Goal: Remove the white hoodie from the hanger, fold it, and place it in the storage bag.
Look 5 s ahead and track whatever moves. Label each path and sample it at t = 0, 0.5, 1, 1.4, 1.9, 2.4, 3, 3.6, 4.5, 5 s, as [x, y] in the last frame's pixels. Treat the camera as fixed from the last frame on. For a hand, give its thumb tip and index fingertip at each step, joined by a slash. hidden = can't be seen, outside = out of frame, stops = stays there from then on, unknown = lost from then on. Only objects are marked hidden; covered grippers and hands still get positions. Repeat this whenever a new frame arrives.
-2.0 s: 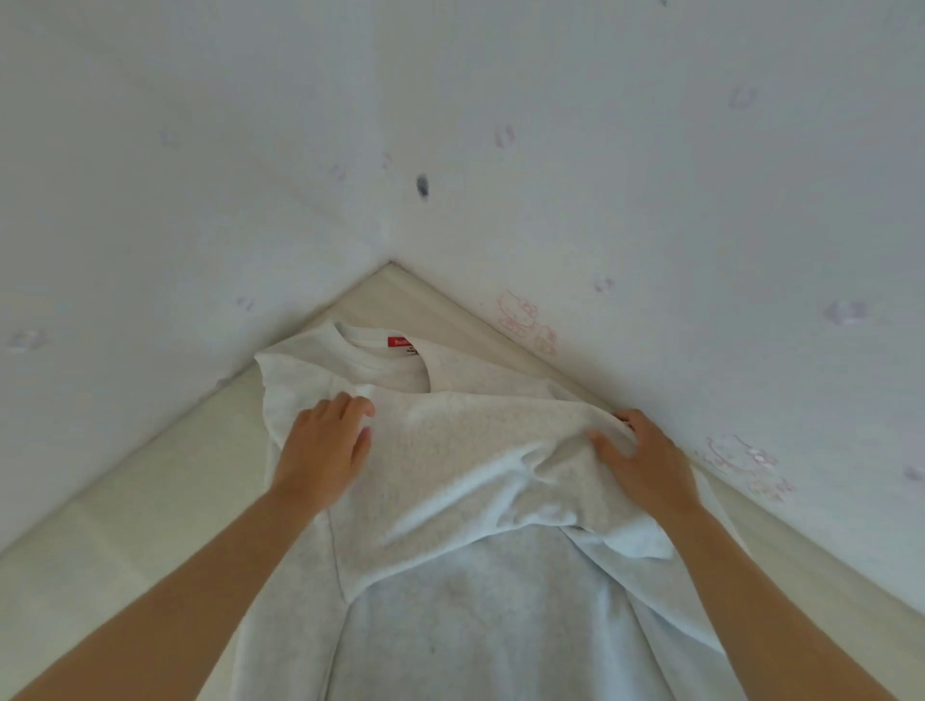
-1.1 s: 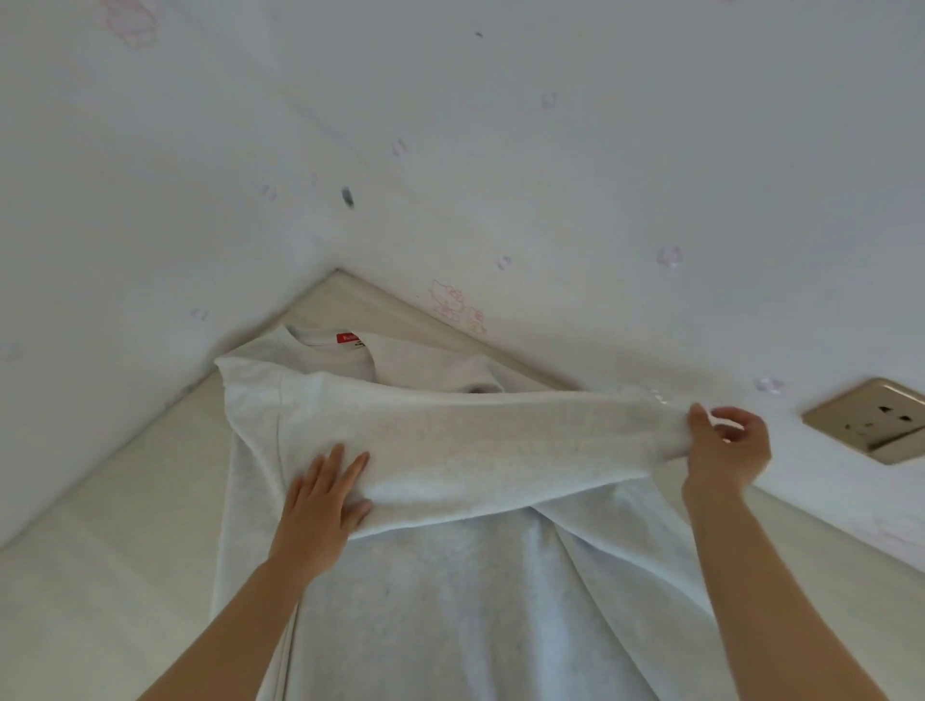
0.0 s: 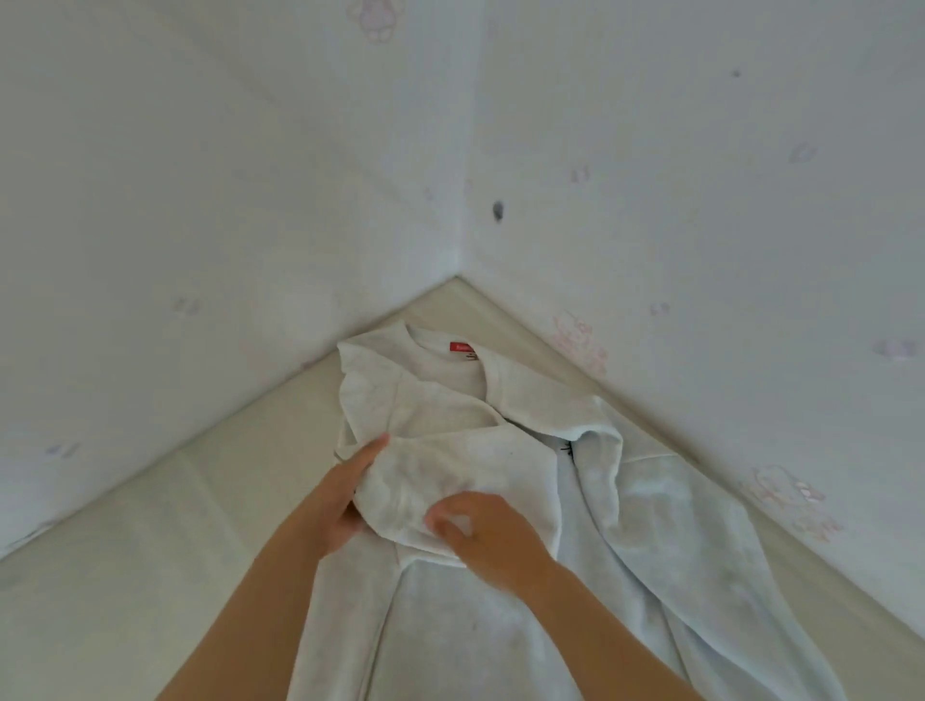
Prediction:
white sweatshirt: [513, 564] [486, 532] [492, 518] [493, 520] [500, 533] [504, 530] [512, 546] [526, 661] outside outside
left hand: [391, 427]/[407, 450] [388, 466]/[381, 447] [390, 466]/[379, 449] [394, 469]/[398, 464] [371, 452]/[370, 439] [381, 448]/[377, 423] [401, 504]/[393, 454] outside outside outside
right hand: [428, 515]/[424, 508] [613, 391]/[599, 372] [551, 392]/[526, 386] [516, 435]/[463, 414] [533, 450]/[542, 421] [556, 399]/[572, 419] [494, 484]/[488, 447] outside/[373, 696] outside outside/[532, 668]

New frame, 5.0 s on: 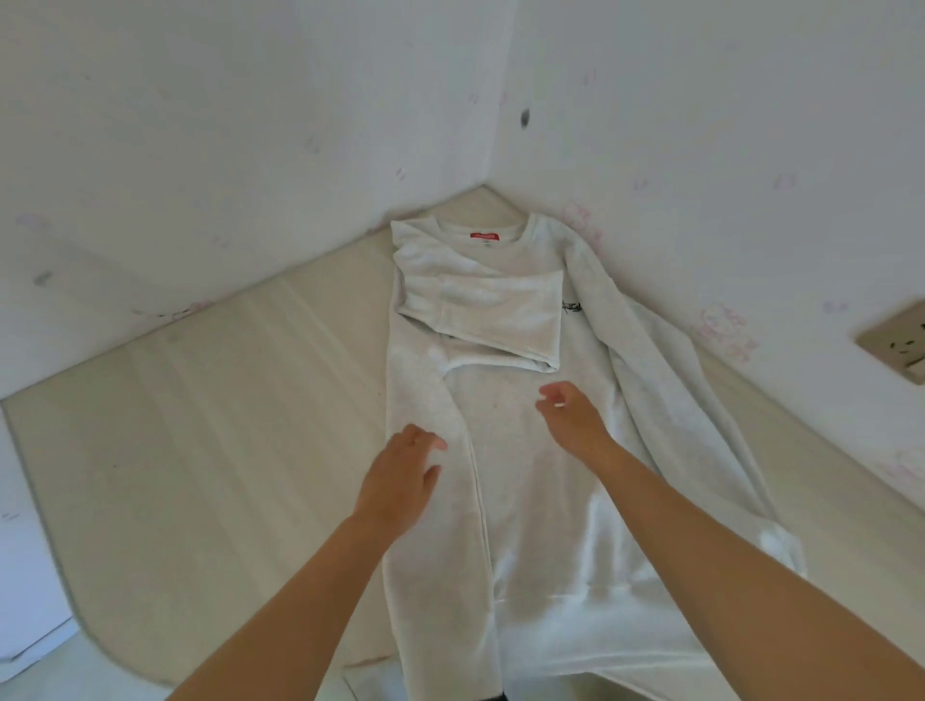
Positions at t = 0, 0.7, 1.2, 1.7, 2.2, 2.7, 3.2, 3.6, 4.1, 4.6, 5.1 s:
white sweatshirt: [528, 434] [527, 380] [526, 367] [522, 360] [492, 329] [494, 308] [510, 335] [527, 360] [548, 401] [589, 374] [504, 371]
left hand: [436, 463]/[444, 444] [452, 408]/[421, 337] [455, 288]/[429, 265] [401, 296]/[387, 284] [406, 258]/[399, 264] [422, 240]/[420, 225] [477, 287]/[484, 258] [529, 362]/[524, 340] [583, 439]/[584, 405] [637, 297]/[650, 349] [411, 350]/[381, 339]
right hand: [540, 400]/[541, 390] [564, 271]/[548, 255] [536, 327]/[532, 298] [495, 260]/[486, 251] [395, 219]/[406, 231] [448, 194]/[443, 190] [502, 288]/[499, 268] [625, 364]/[645, 332] [709, 441]/[722, 463] [666, 247]/[652, 264] [524, 307]/[505, 310]

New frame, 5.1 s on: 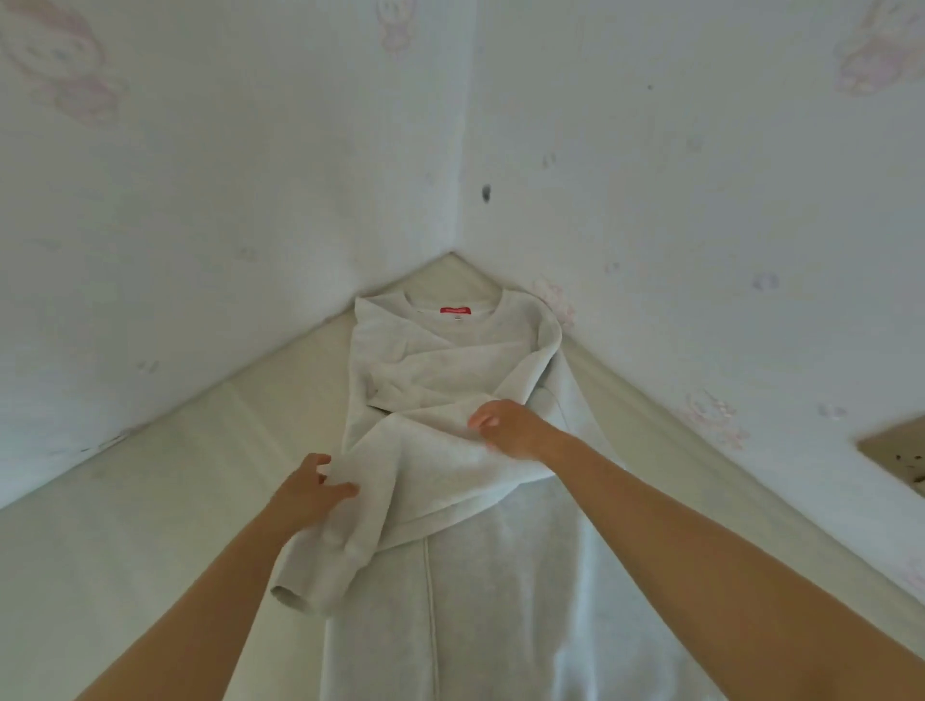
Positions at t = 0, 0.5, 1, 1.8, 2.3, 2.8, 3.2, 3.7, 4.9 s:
white sweatshirt: [470, 499] [471, 459] [475, 440] [468, 441] [456, 448] [448, 444] [456, 437] [471, 436] [492, 543]
left hand: [363, 485]/[333, 464] [348, 425]/[339, 448] [392, 353]/[387, 322] [319, 405]/[254, 426] [240, 363]/[227, 348] [322, 392]/[283, 359] [529, 320]/[503, 305] [506, 312]/[501, 304] [579, 664]/[573, 594]
right hand: [487, 425]/[468, 425] [538, 353]/[538, 355] [519, 333]/[517, 312] [471, 387]/[477, 356] [456, 418]/[440, 380] [501, 381]/[490, 369] [537, 377]/[538, 363] [550, 401]/[543, 384] [682, 646]/[685, 592]

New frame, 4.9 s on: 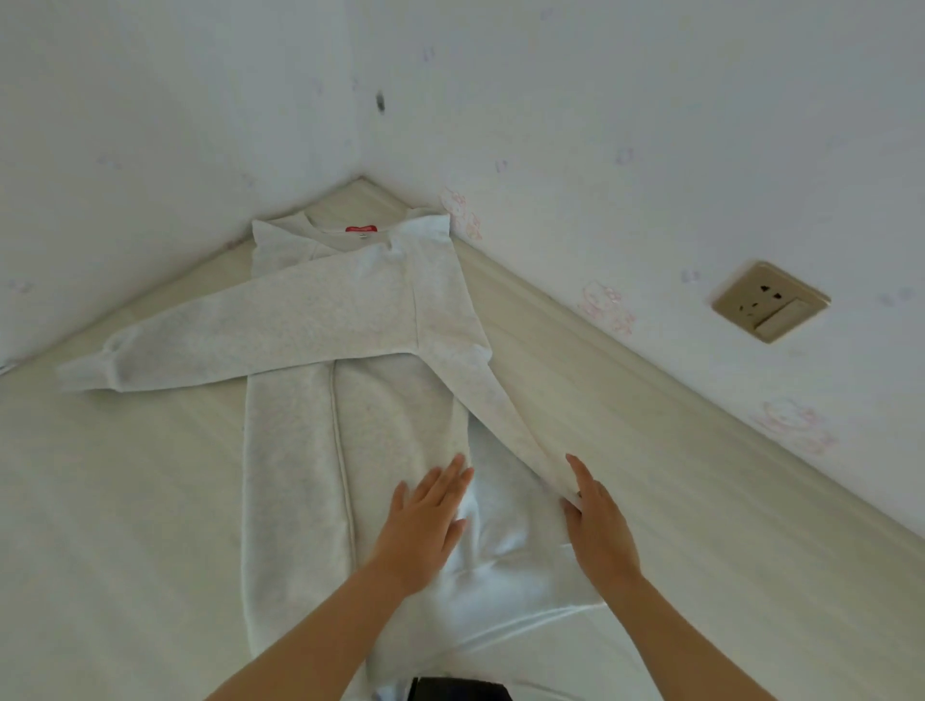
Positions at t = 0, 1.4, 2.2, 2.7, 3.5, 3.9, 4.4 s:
white sweatshirt: [390, 426] [387, 463] [350, 375] [308, 351] [374, 383] [378, 381] [379, 409]
left hand: [468, 517]/[466, 463] [338, 520]/[346, 509] [112, 362]/[111, 367] [198, 234]/[212, 226] [344, 357]/[329, 293] [343, 366]/[325, 284] [338, 450]/[310, 391]
right hand: [565, 497]/[570, 454] [427, 502]/[418, 492] [221, 399]/[225, 348] [205, 283]/[228, 239] [412, 291]/[451, 289] [446, 317]/[461, 309] [434, 405]/[446, 363]

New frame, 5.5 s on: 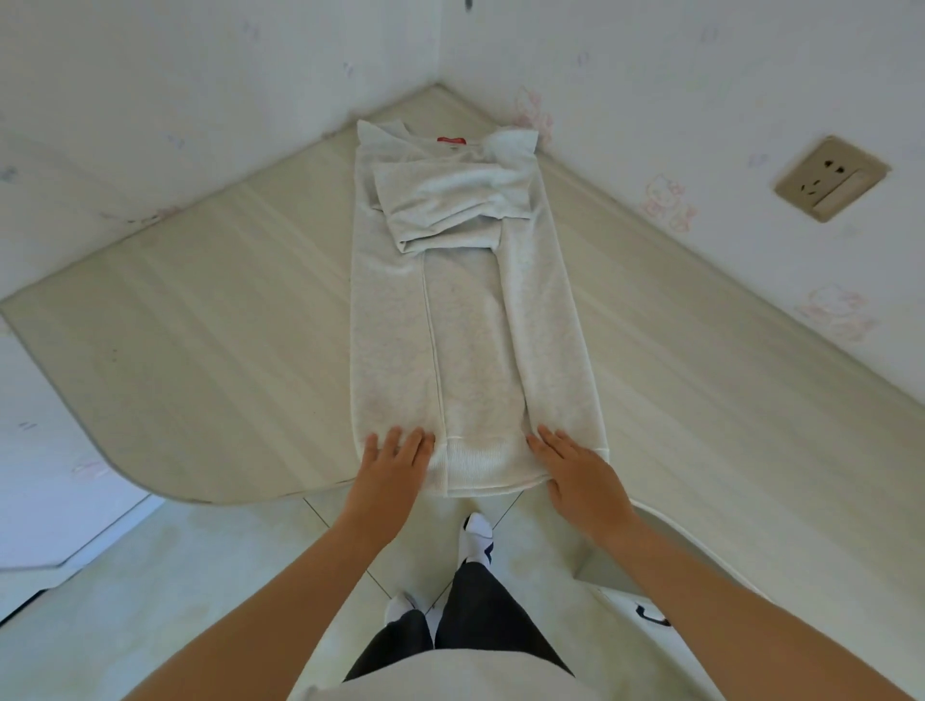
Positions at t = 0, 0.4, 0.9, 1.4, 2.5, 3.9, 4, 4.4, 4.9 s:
white sweatshirt: [465, 304] [467, 279] [469, 242] [463, 248] [472, 307] [457, 276] [455, 282] [448, 324] [568, 447]
left hand: [395, 502]/[417, 448] [383, 380]/[379, 388] [379, 253]/[377, 220] [414, 331]/[405, 296] [361, 278]/[347, 295] [369, 230]/[343, 259] [368, 234]/[344, 265] [359, 255]/[343, 271] [510, 330]/[500, 323]
right hand: [557, 477]/[531, 436] [573, 378]/[570, 385] [547, 242]/[548, 212] [519, 348]/[521, 294] [599, 294]/[615, 302] [534, 240]/[554, 268] [532, 251]/[556, 278] [557, 310]/[568, 322] [718, 523]/[713, 533]

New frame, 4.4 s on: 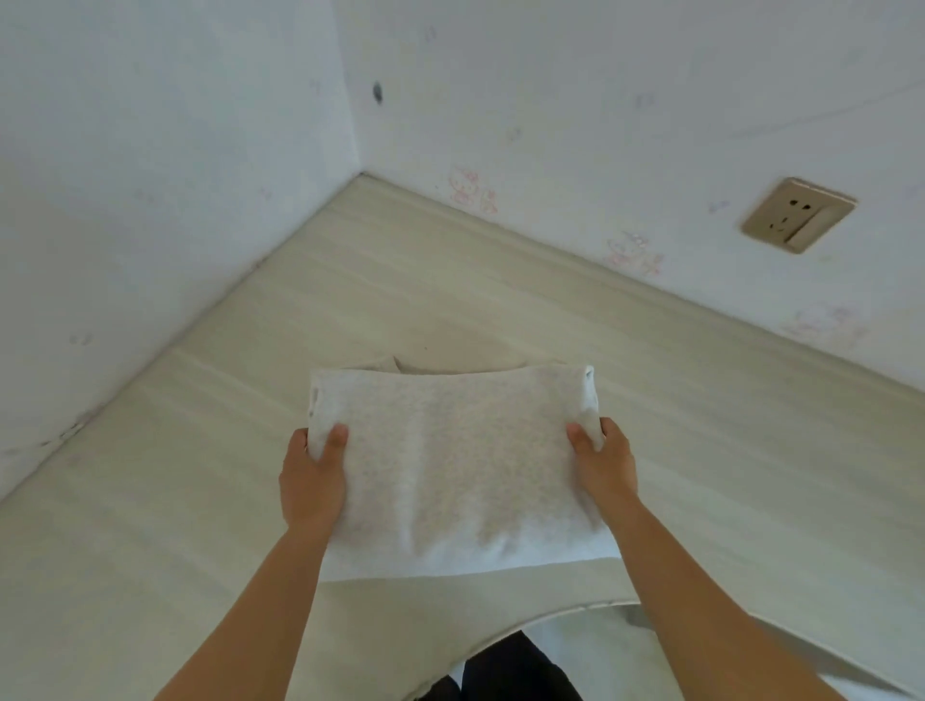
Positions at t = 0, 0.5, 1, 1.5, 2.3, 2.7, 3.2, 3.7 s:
white sweatshirt: [460, 470] [647, 611] outside outside outside outside outside outside
left hand: [340, 422]/[324, 438] [543, 486]/[525, 471] outside outside outside outside outside outside
right hand: [573, 422]/[584, 425] [840, 665]/[834, 673] outside outside outside outside outside outside

